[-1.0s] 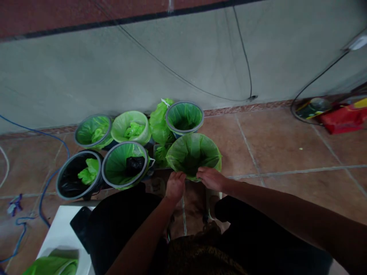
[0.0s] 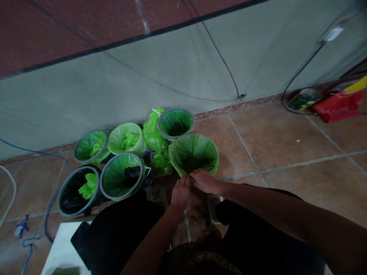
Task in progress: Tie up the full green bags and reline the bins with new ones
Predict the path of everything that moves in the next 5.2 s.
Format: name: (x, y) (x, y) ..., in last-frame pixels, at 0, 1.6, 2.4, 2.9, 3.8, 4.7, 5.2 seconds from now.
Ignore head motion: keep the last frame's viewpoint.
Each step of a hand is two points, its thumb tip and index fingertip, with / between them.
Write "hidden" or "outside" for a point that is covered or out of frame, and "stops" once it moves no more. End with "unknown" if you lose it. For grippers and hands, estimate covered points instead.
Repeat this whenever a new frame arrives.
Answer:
green plastic bin liner: (194, 155) (191, 165) (191, 163) stops
round bin with green-covered rim: (194, 159) (192, 168) (191, 167) stops
left hand: (187, 187)/(189, 177) (197, 192)/(196, 194) (183, 190)/(186, 193) (170, 179)/(176, 176) (184, 191)/(187, 190) (198, 190)/(200, 188) (196, 189)/(199, 189)
right hand: (192, 181)/(191, 179) (198, 184)/(199, 186) (203, 188)/(200, 190) (198, 193)/(188, 182) (206, 174)/(205, 177) (207, 185)/(211, 189) unknown

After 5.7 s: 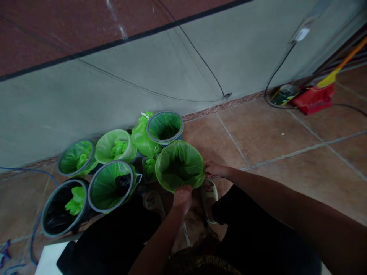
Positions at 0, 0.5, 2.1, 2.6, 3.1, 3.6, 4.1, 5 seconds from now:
left hand: (188, 192)/(190, 192) (204, 189)/(199, 176) (200, 182)/(200, 184) (196, 183)/(196, 180) (201, 182)/(202, 181) (199, 183)/(201, 181) (202, 179)/(201, 181) (200, 184)/(203, 180)

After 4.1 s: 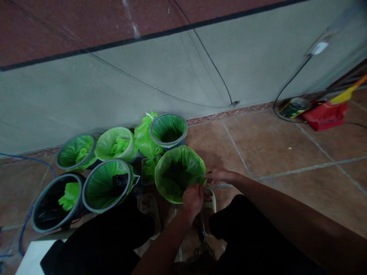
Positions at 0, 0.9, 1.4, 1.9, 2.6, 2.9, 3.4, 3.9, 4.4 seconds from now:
left hand: (202, 188)/(201, 190) (199, 193)/(203, 190) (179, 196)/(180, 197) (185, 201)/(188, 194) (185, 202)/(187, 200) (186, 203)/(189, 194) (198, 188)/(201, 190) (194, 187)/(197, 189) (193, 188)/(192, 183)

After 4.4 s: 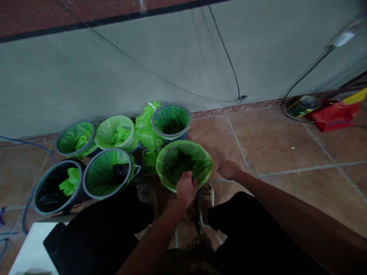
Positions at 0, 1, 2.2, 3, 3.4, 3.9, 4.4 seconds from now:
left hand: (194, 180)/(193, 176) (190, 192)/(192, 192) (189, 184)/(193, 181) (198, 172)/(200, 172) (193, 174)/(195, 171) (198, 183)/(201, 179) (200, 177)/(198, 167)

